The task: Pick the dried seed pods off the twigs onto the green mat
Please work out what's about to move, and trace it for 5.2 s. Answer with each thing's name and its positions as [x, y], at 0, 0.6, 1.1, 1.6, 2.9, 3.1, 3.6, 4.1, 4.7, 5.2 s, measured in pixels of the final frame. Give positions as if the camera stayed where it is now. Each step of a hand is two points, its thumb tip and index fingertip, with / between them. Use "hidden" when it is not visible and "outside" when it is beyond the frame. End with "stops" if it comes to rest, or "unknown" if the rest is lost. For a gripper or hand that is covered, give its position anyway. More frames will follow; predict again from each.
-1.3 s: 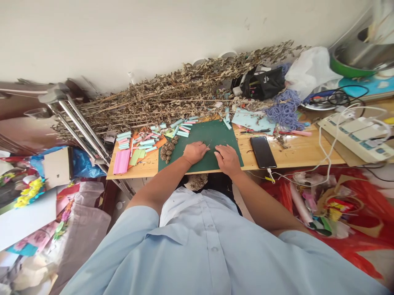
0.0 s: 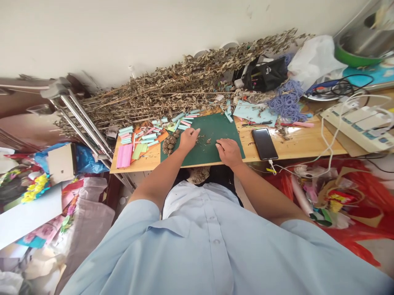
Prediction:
handful of dried twig and leaf scraps: [204, 142] hidden hidden hidden hidden hidden hidden hidden hidden [177, 158]
left hand: [198, 130]/[193, 138] [216, 140]/[211, 139] [203, 148]/[199, 135] [211, 147]/[203, 137] [212, 148]/[210, 139] [211, 148]/[210, 140] [211, 147]/[208, 143] [215, 141]/[209, 142] [204, 124]/[199, 134] [170, 140]/[172, 155]

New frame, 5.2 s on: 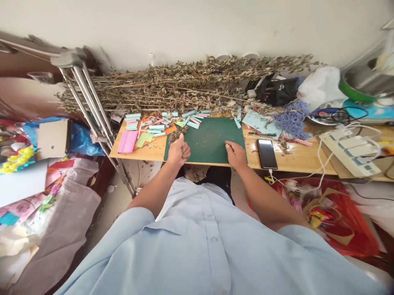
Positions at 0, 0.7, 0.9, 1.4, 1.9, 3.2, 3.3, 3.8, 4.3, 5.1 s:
handful of dried twig and leaf scraps: [185, 151] [160, 180] [163, 180] [161, 182] [165, 180] [158, 183] [157, 182] [165, 174] [170, 172] [197, 144]
left hand: [182, 132]/[180, 148] [159, 162]/[159, 176] [162, 163]/[162, 177] [161, 166]/[160, 179] [165, 163]/[164, 176] [157, 166]/[157, 179] [156, 165]/[156, 179] [164, 157]/[165, 170] [170, 154]/[170, 168] [195, 127]/[194, 141]
right hand: [228, 145]/[224, 142] [199, 154]/[198, 140] [197, 146]/[197, 134] [202, 159]/[199, 145] [201, 158]/[200, 143] [199, 173]/[194, 158] [205, 164]/[206, 149] [201, 174]/[203, 156] [220, 165]/[225, 152] [223, 169]/[228, 154]

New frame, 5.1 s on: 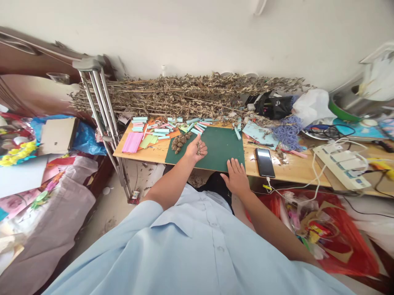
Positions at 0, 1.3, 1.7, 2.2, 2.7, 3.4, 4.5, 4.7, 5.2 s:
handful of dried twig and leaf scraps: [199, 148] [199, 151] [199, 152] [198, 152] [199, 150] [197, 150] [197, 149] [197, 149] [206, 143]
left hand: [199, 132]/[197, 145] [201, 136]/[203, 145] [201, 135]/[201, 146] [198, 135]/[199, 146] [205, 141]/[204, 144] [199, 135]/[200, 146] [201, 137]/[200, 148] [199, 136]/[200, 147] [207, 132]/[206, 143]
right hand: [223, 174]/[228, 160] [223, 174]/[228, 161] [223, 174]/[228, 159] [224, 174]/[228, 160] [224, 175]/[227, 161] [225, 175]/[226, 160] [223, 176]/[226, 159] [220, 173]/[224, 159] [204, 149]/[209, 137]

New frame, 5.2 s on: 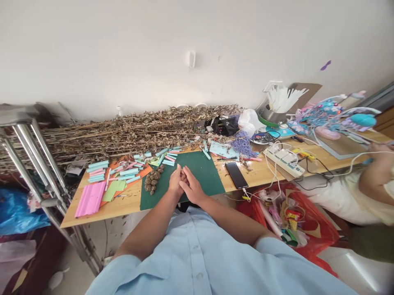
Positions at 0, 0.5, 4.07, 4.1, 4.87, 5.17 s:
right hand: [181, 183]/[183, 168] [179, 169]/[179, 165] [183, 177]/[179, 166] [184, 175]/[181, 165] [197, 141]/[201, 143] [199, 142]/[202, 140]

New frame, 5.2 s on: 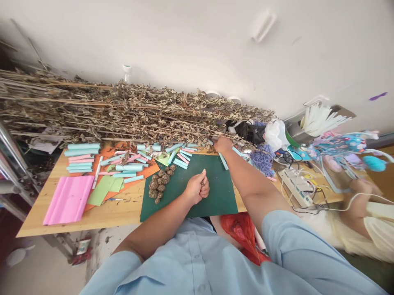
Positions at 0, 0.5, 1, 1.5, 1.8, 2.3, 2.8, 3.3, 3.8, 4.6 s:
small white charger plug: hidden [220, 144] [215, 179] [217, 196] [216, 199] stops
handful of dried twig and leaf scraps: [202, 187] [202, 187] [200, 187] [195, 200] [192, 206] stops
left hand: [204, 168]/[204, 182] [206, 169]/[204, 182] [205, 169]/[202, 183] [200, 181]/[197, 193] [197, 188]/[193, 200] [193, 186]/[191, 199] stops
right hand: [215, 142]/[219, 140] [217, 146]/[221, 143] [214, 178]/[217, 170] [210, 191]/[211, 182] [211, 193]/[210, 185] stops

